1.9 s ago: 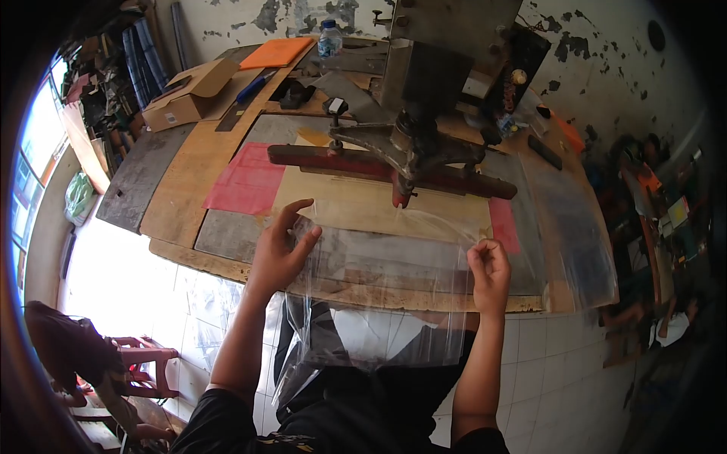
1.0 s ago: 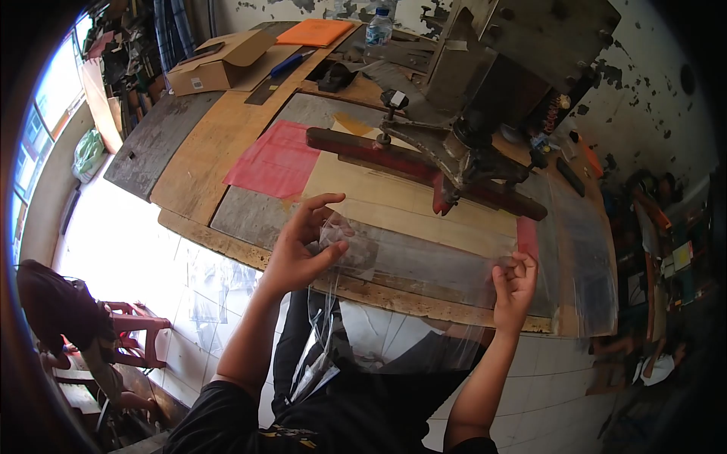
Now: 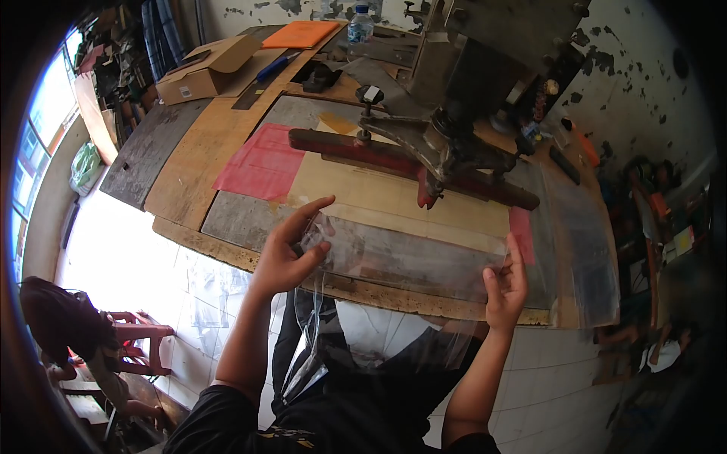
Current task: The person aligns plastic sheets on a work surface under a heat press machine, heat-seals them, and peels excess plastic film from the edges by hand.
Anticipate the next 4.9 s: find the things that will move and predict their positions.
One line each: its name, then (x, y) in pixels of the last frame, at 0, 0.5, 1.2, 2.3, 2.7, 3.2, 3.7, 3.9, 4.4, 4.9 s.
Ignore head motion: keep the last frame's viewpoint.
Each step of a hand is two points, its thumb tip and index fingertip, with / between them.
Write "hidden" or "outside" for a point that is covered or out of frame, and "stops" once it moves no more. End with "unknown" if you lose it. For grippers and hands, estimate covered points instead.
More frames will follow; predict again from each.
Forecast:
left hand: (324, 248)/(330, 200) (328, 236)/(326, 196) (323, 234)/(319, 202) (322, 265)/(333, 219) (334, 256)/(336, 238) (325, 233)/(320, 238) (324, 230)/(325, 230) (324, 231)/(325, 232) (330, 228)/(328, 232) (331, 241)/(332, 237)
right hand: (486, 269)/(509, 235) (482, 267)/(506, 234) (481, 263)/(502, 234) (492, 257)/(503, 238) (491, 257)/(500, 240) (488, 268)/(490, 244) (493, 260)/(494, 261) (491, 261)/(501, 253) (489, 265)/(510, 245) (494, 260)/(507, 245)

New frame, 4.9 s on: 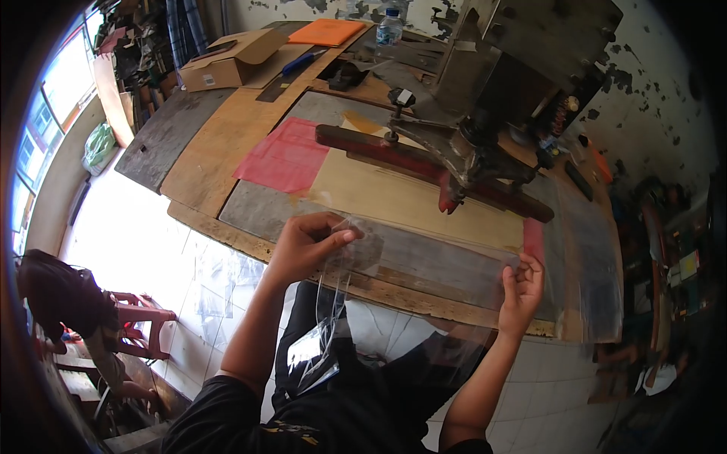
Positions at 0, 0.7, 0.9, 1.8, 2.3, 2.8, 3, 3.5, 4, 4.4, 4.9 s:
clear plastic sleeve: (415, 301) (422, 304) (422, 304) (421, 303) (420, 303) (418, 314) (421, 318) (416, 366) (422, 392) (394, 431) (512, 432)
left hand: (353, 237)/(354, 234) (349, 242)/(358, 221) (348, 241)/(356, 223) (349, 241)/(356, 225) (352, 240)/(357, 233) (346, 255)/(366, 238) (365, 287)/(384, 233) (421, 341)/(421, 305) (403, 380)/(404, 349) (448, 433)/(490, 402) (501, 416)/(575, 396)
right hand: (508, 268)/(521, 255) (521, 265)/(531, 254) (519, 265)/(530, 253) (517, 265)/(528, 252) (514, 265)/(527, 252) (510, 263)/(516, 254) (520, 264)/(525, 255) (470, 340)/(510, 312) (470, 387)/(476, 406) (544, 341)/(543, 332) (532, 314)/(464, 240)

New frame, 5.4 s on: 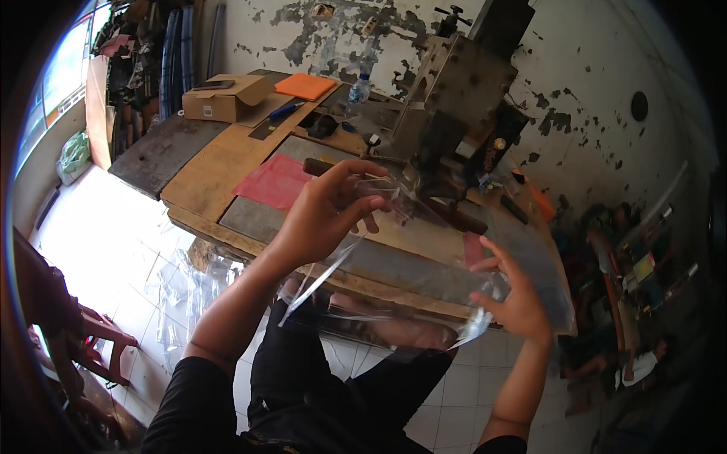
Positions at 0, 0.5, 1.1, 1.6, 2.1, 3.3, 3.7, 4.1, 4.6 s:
clear plastic sleeve: (392, 272) (401, 261) (390, 266) (392, 269) (393, 276) (399, 282) (403, 297) (402, 304) (357, 304)
left hand: (380, 204)/(379, 172) (349, 205)/(351, 195) (316, 215)/(319, 206) (324, 223)/(333, 211) (353, 247)/(355, 225) (368, 238)/(369, 220) (385, 261)/(376, 243) (378, 262)/(372, 258) (347, 270)/(345, 257)
right hand: (470, 302)/(482, 240) (439, 296)/(443, 289) (446, 342)/(440, 322) (428, 304)/(393, 278) (416, 282)/(395, 243) (419, 288)/(402, 243) (427, 300)/(408, 258) (430, 299)/(401, 262) (395, 305)/(362, 270)

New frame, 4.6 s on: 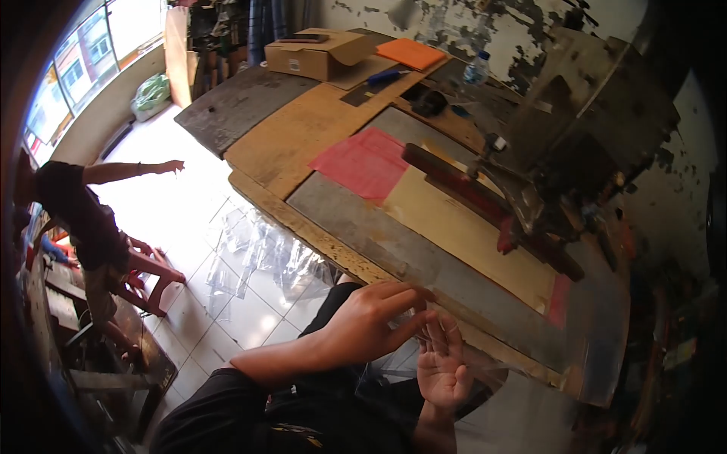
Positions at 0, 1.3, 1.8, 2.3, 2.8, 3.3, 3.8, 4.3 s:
clear plastic sleeve: (426, 358) (412, 338) (403, 273) (395, 295) (393, 294) (397, 288) (395, 293) (389, 296)
blue utility cutter: (385, 77) (385, 77) (385, 77) (385, 77) (390, 75) (297, 83) (117, 236) (112, 251)
left hand: (428, 316)/(431, 299) (391, 275)/(385, 275) (372, 199)/(371, 198) (337, 60)/(328, 61) (384, 84)/(378, 77) (272, 67)/(270, 67) (107, 206)/(112, 201) (112, 211)/(116, 206)
right hand: (467, 369)/(445, 312) (539, 369)/(532, 321) (462, 326)/(506, 287) (458, 311)/(496, 291) (459, 312)/(488, 295) stops

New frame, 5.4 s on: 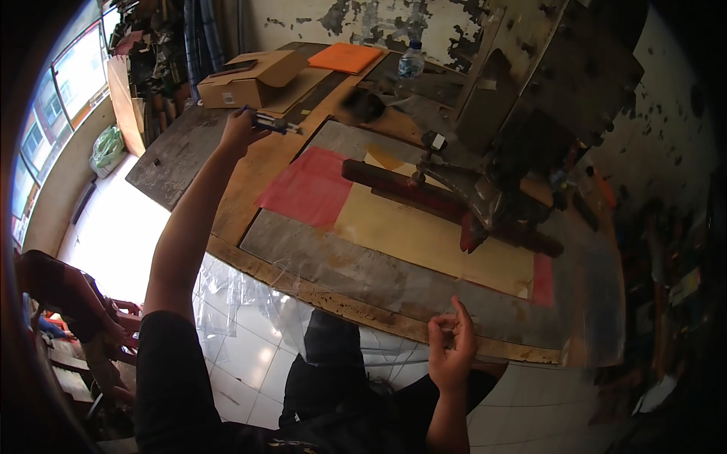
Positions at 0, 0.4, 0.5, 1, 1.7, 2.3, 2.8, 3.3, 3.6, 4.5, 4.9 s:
clear plastic sleeve: (358, 320) (356, 319) (358, 318) (356, 313) (366, 304) (367, 325) (372, 336) (367, 335) (367, 336) (369, 335) (436, 348)
blue utility cutter: (268, 121) (301, 98) (305, 96) stops
smartphone in pink patterned case: (236, 66) (236, 66) (236, 66) (244, 58) (240, 71) (206, 71) (72, 220) (72, 306) (65, 303) hidden hidden
left hand: (264, 123)/(259, 117) (290, 93)/(281, 98) (295, 95)/(279, 99) (284, 63)/(269, 53) (270, 73)/(249, 67) (193, 61)/(196, 58) (60, 232)/(63, 226) (62, 326)/(64, 318) (64, 340)/(66, 330) (255, 300)/(252, 263) (375, 318)/(366, 269)
right hand: (434, 324)/(452, 298) (432, 325)/(449, 303) (432, 324)/(447, 304) (431, 321)/(446, 302) (434, 318)/(448, 299) (436, 325)/(447, 305) (437, 329)/(447, 310) (436, 329)/(445, 311) (436, 330)/(445, 310) (442, 331)/(456, 306) (510, 361)/(536, 343)

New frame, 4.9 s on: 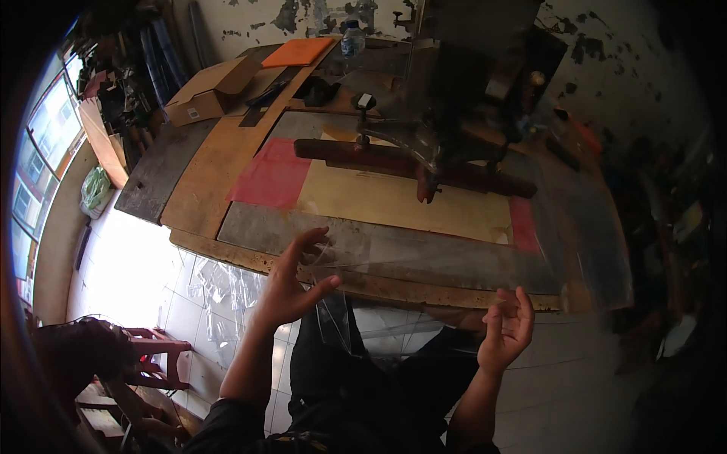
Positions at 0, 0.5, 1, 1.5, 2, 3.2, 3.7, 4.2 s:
clear plastic sleeve: (403, 301) (415, 289) (410, 318) (393, 333) (403, 313) (387, 338) (397, 345) (391, 348)
left hand: (337, 278)/(320, 232) (364, 287)/(357, 247) (375, 306)/(355, 295) (382, 345)/(360, 316) (352, 320)/(340, 310) (374, 348)/(372, 288) (381, 345)/(378, 333) (392, 355)/(391, 336)
right hand: (493, 309)/(517, 286) (495, 303)/(515, 284) (445, 346)/(483, 323) (422, 317)/(430, 313) (489, 277)/(482, 278) (436, 329)/(456, 306) (404, 367)/(422, 329) (395, 358)/(407, 339)

